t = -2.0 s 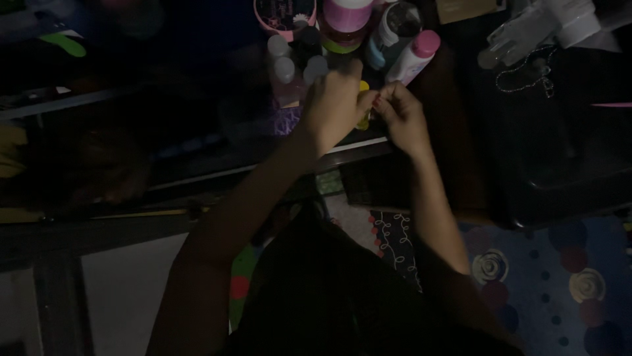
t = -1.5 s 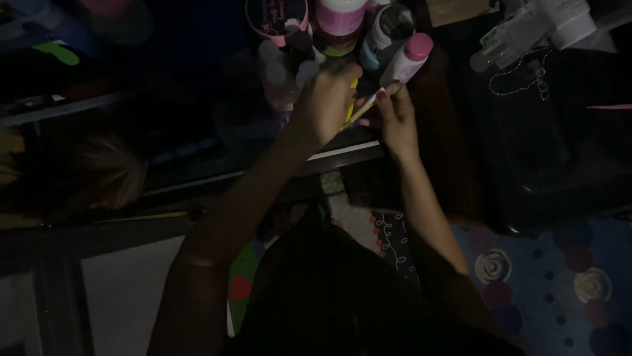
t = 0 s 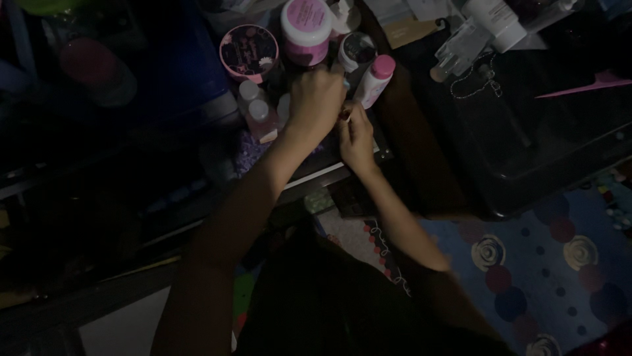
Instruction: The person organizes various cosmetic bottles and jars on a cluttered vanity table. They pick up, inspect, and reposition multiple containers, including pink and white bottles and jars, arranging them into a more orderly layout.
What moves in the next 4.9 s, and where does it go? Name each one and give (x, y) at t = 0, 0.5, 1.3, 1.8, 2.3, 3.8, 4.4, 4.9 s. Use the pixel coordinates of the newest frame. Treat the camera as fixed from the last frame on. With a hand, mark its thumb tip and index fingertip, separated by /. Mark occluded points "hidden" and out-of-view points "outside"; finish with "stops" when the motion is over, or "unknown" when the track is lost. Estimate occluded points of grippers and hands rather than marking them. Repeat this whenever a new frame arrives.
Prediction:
small yellow bottle with yellow cap: hidden hidden hidden (332, 113) (332, 105) (307, 82) (308, 86) (307, 88)
small yellow sachet: (348, 115) (343, 117) (335, 120) (345, 117) (357, 113) (346, 113) stops
left hand: (339, 85)/(335, 78) (339, 84)/(333, 80) (328, 71)/(328, 67) (335, 73)/(332, 67) (337, 73)/(327, 60) (300, 55)/(312, 51) (304, 56)/(315, 54) (302, 59)/(314, 56)
right hand: (341, 116)/(341, 109) (336, 114)/(340, 107) (339, 121)/(339, 115) (342, 117)/(344, 117) (352, 113)/(351, 106) (335, 118)/(340, 125) stops

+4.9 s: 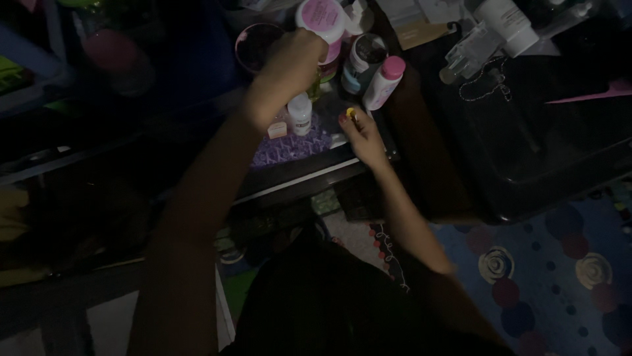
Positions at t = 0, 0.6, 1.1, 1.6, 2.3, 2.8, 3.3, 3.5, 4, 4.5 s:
small yellow bottle with yellow cap: (314, 87) (318, 86) (317, 86) (317, 87) (302, 73) stops
small yellow sachet: (351, 115) (350, 113) (351, 114) (351, 114) (310, 155) (249, 168) (203, 176) (207, 173) (203, 175) (213, 182)
left hand: (310, 58)/(322, 56) (315, 60)/(318, 57) (314, 60)/(324, 55) (317, 60)/(327, 56) (291, 166)/(292, 147) (226, 165)/(230, 159) (204, 160)/(203, 151) (203, 163)/(203, 150) (205, 161)/(208, 150) (220, 170)/(223, 167)
right hand: (342, 116)/(348, 127) (343, 116)/(346, 124) (344, 116)/(347, 124) (344, 117)/(347, 125) (326, 165)/(310, 152) (253, 174)/(242, 164) (226, 180)/(226, 152) (234, 166)/(230, 153) (232, 173)/(234, 166) (234, 185)/(234, 170)

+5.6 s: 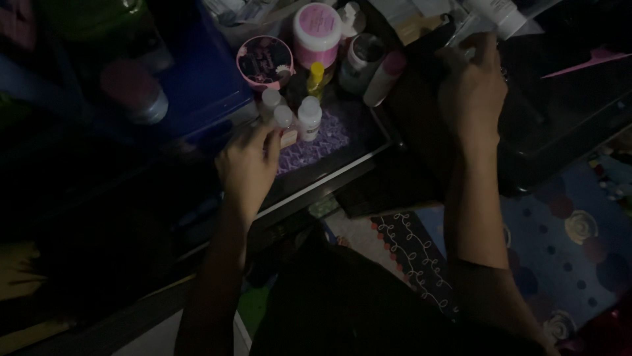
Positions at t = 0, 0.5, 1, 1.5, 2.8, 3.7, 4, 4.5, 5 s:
white cylindrical bottle: (500, 14) (500, 14) (500, 14) (500, 14) (500, 14) (500, 14) (500, 14) outside (416, 64)
clear slim bottle: (473, 37) (473, 37) (473, 37) (473, 37) (473, 37) (473, 37) (484, 25) (455, 27) (367, 129)
left hand: (277, 131)/(272, 129) (270, 118)/(265, 108) (286, 126)/(280, 99) (292, 129)/(283, 104) (331, 108)/(323, 87) (474, 68)/(455, 46) (478, 43)/(460, 45) (456, 10)/(441, 20) (369, 111)/(359, 110)
right hand: (460, 71)/(441, 52) (522, 29)/(524, 10) (373, 120)/(365, 102) (313, 140)/(320, 118) (568, 17)/outside (521, 31)/(544, 7) (539, 24)/outside (539, 21)/outside (449, 79)/(463, 46)

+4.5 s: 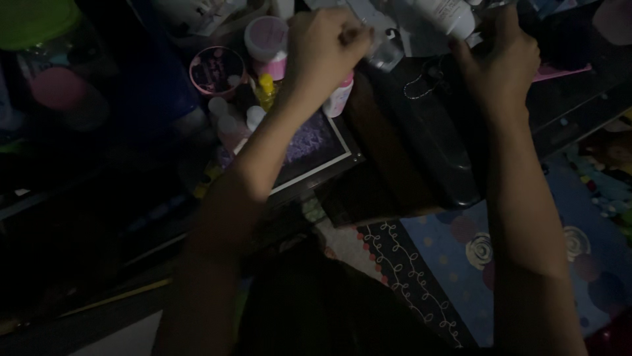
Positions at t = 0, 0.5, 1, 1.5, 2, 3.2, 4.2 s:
white cylindrical bottle: (444, 14) (342, 83) (286, 119) (277, 124) (277, 121) (285, 122) (285, 122)
clear slim bottle: (382, 47) (304, 145) (278, 167) (271, 170) (263, 157) hidden (305, 101)
left hand: (369, 33)/(359, 42) (296, 128)/(288, 127) (274, 159)/(263, 157) (269, 161)/(255, 159) (269, 160)/(251, 155) (320, 127)/(320, 123) (301, 77)/(302, 71)
right hand: (457, 43)/(484, 17) (369, 97)/(377, 66) (287, 106)/(278, 100) (286, 115)/(267, 109) (289, 143)/(287, 114) (321, 144)/(329, 119) (327, 146)/(325, 135)

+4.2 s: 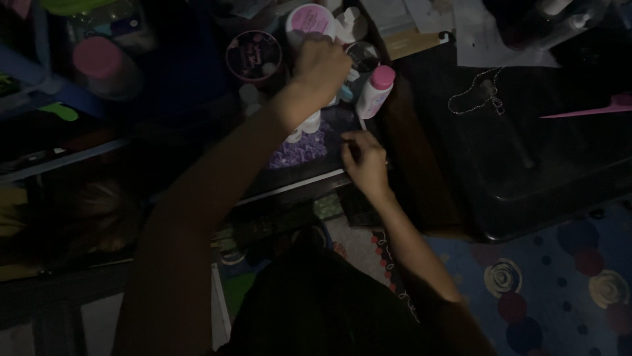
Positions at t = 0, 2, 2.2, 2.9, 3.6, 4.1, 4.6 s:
clear slim bottle: (333, 97) hidden hidden hidden hidden (324, 67) (324, 67)
gold cosmetic tube: hidden hidden outside outside (324, 80) (339, 100) (332, 86)
right hand: (346, 147)/(345, 136) outside outside outside (327, 58)/(323, 35) (348, 85)/(346, 73) (340, 78)/(336, 65)

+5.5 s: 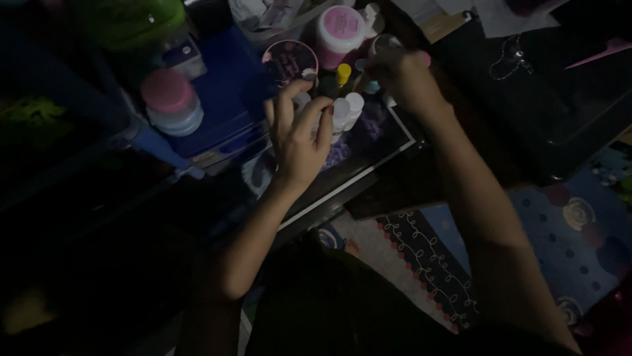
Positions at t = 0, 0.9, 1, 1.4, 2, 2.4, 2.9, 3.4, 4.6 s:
red dropper bottle with white cap: hidden hidden hidden outside outside (465, 35) (387, 88) hidden hidden
small clear spray bottle: hidden hidden hidden outside (584, 0) outside (433, 96) (389, 115) (376, 113)
left hand: (330, 111)/(328, 101) (405, 85)/(408, 63) (460, 63)/(471, 28) (551, 5)/outside outside (490, 40)/(487, 5) (389, 90)/(399, 76) (374, 88)/(373, 90) (380, 70)/(378, 73)
right hand: (373, 73)/(369, 66) (484, 41)/(482, 27) (561, 21)/(563, 5) (581, 4)/outside (591, 6)/outside (583, 6)/outside (437, 106)/(442, 81) (388, 124)/(393, 107) (373, 119)/(383, 110)

